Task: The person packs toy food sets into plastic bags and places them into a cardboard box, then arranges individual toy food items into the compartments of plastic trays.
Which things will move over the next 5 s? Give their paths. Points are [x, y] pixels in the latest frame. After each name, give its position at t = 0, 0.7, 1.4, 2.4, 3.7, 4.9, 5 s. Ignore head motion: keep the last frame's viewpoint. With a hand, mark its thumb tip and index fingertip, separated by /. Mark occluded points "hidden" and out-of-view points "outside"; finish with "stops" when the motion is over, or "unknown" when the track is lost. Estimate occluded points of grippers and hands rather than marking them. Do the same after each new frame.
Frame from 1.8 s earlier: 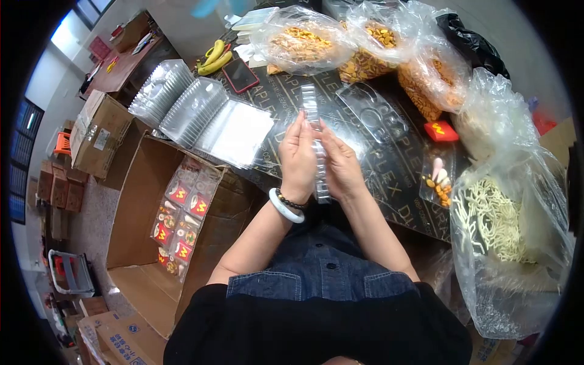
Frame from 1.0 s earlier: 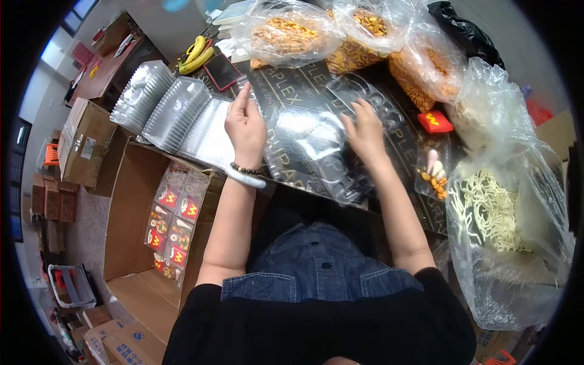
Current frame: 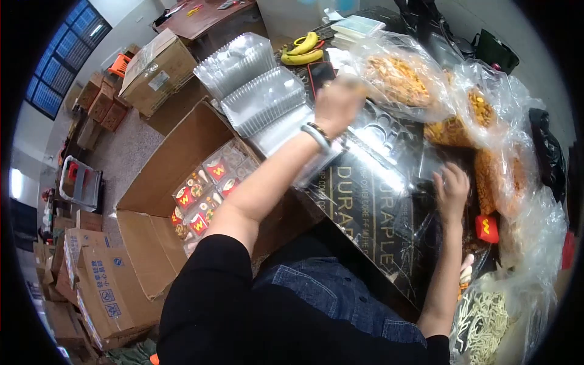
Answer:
clear plastic compartment tray: [438, 212] [432, 219] [432, 219] [409, 215] [421, 211] [427, 221] [427, 221]
clear plastic compartment tray: hidden [234, 56] [240, 17] [333, 174] [356, 207] [367, 175] [367, 175]
left hand: [356, 100]/[351, 95] [232, 65]/[226, 66] [222, 34]/[220, 13] [355, 158]/[370, 155] [370, 193]/[363, 173] [410, 168]/[411, 156] [424, 169]/[420, 161]
right hand: [437, 176]/[444, 174] [447, 249]/[444, 252] [450, 266]/[447, 268] [428, 237]/[439, 225] [426, 197]/[436, 187] [435, 177]/[435, 174] [441, 170]/[440, 166]

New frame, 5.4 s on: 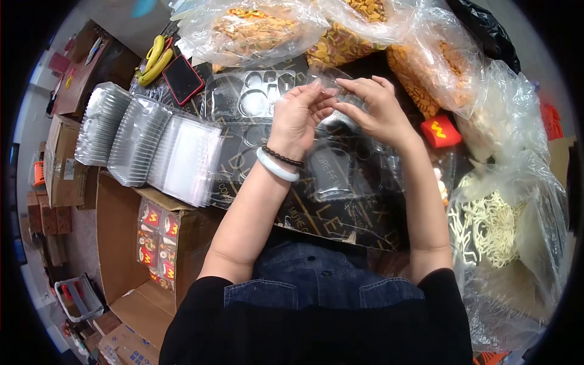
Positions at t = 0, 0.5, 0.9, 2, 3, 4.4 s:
clear plastic compartment tray: [351, 96] [347, 101] [359, 103] [364, 109] stops
pink toy ice cream cone: [437, 174] [437, 174] [437, 174] [399, 161] [383, 167] [383, 167]
left hand: [317, 83]/[322, 88] [281, 115]/[272, 101] [279, 131]/[266, 112] [364, 204]/[377, 185] [379, 156]/[373, 125] unknown
right hand: [344, 99]/[340, 84] [341, 125]/[337, 100] [323, 139]/[335, 119] [399, 166]/[410, 156] [454, 105]/[458, 104] [442, 71]/[440, 71]

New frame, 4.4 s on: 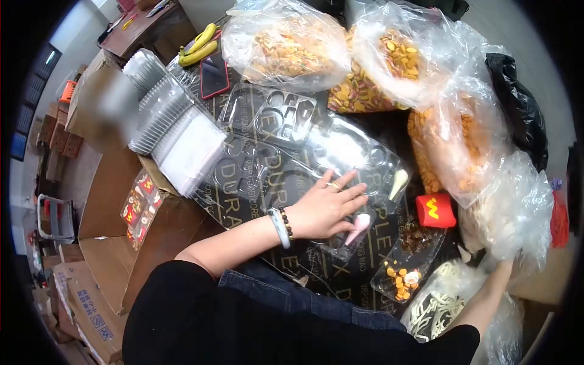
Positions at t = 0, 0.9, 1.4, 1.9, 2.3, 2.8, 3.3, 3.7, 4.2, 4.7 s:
pale green toy ice cream cone: hidden hidden [302, 110] [287, 125] [290, 125] [297, 119] [260, 139] stops
cream toy ice cream cone: hidden hidden [293, 130] [260, 169] hidden hidden hidden hidden hidden hidden
right hand: [466, 147]/[465, 147] [469, 263]/[463, 252] [299, 114]/[290, 128] [260, 148]/[267, 154] [306, 131]/[308, 120] [313, 118]/[318, 115] [446, 124]/[449, 117] [466, 115]/[467, 114] [322, 111]/[327, 106] [309, 119]/[319, 120]

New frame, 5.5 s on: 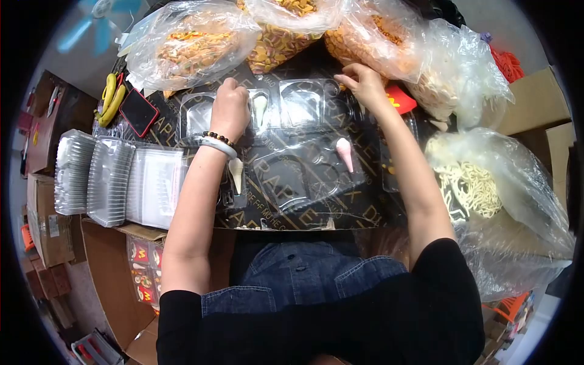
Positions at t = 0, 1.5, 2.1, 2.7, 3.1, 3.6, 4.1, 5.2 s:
clear plastic compartment tray: [308, 172] [308, 169] [313, 171] [319, 168] stops
small orange toy food piece: hidden hidden [402, 165] [380, 162] [324, 149] hidden hidden [341, 140]
small orange toy food piece: hidden hidden hidden hidden hidden hidden [322, 156] [226, 159]
left hand: [244, 96]/[245, 96] [323, 202]/[326, 181] [319, 161]/[321, 137] [323, 139]/[321, 135] [319, 147]/[323, 145] [331, 171]/[334, 149] [237, 210]/[226, 184] [253, 200]/[246, 179]
right hand: [338, 74]/[344, 73] [337, 120]/[328, 119] [404, 178]/[406, 169] [381, 167]/[385, 163] [332, 160]/[330, 157] [404, 170]/[402, 161] [331, 165]/[331, 158] [412, 164]/[412, 151]

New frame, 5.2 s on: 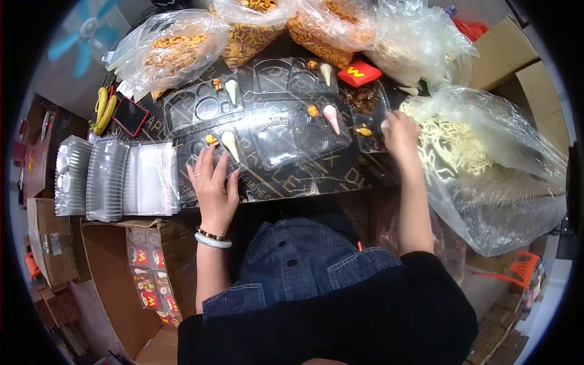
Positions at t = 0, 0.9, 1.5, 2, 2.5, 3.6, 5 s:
toy egg half: hidden [264, 138] [255, 125] [204, 94] stops
toy egg half: hidden [270, 138] [258, 117] [299, 66] stops
left hand: [236, 172]/[227, 151] [256, 124]/[265, 119] [244, 119]/[247, 120] [200, 90]/[198, 89] [200, 81]/[199, 80] [207, 130]/[206, 120] [249, 147]/[240, 128]
right hand: [384, 124]/[382, 111] [274, 130]/[268, 117] [263, 111]/[260, 103] [299, 63]/[295, 59] [302, 66]/[300, 65] [432, 30]/[433, 28] [438, 34]/[435, 32]

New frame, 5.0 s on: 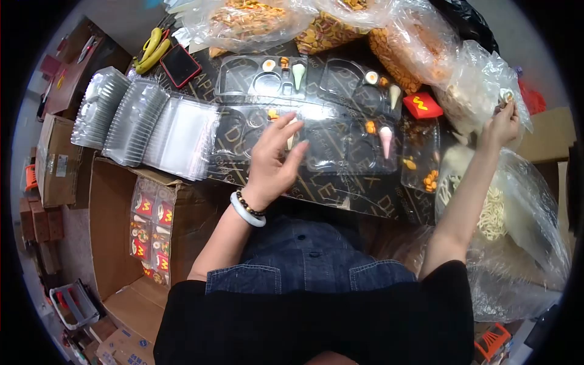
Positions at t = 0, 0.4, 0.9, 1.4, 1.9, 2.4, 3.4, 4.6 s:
toy egg half: hidden hidden [258, 97] [259, 104] [253, 117] stops
toy egg half: hidden hidden hidden [225, 131] [233, 132] [256, 142] [358, 130] hidden
handful of toy egg halves: [505, 99] [323, 117] [245, 134] [222, 148] [226, 145] [239, 151] [320, 163] [424, 151]
left hand: [304, 144]/[302, 122] [316, 102]/[325, 97] [237, 118]/[245, 112] [223, 135]/[222, 124] [225, 131]/[231, 123] [244, 147]/[245, 143] [333, 166]/[331, 161] [431, 160]/[430, 150]
right hand: [508, 100]/[505, 96] [336, 112]/[336, 99] [256, 97]/[258, 98] [261, 87]/[250, 93] [252, 113]/[256, 106] [265, 132]/[261, 134] [360, 139]/[361, 137] [425, 266]/[429, 264]

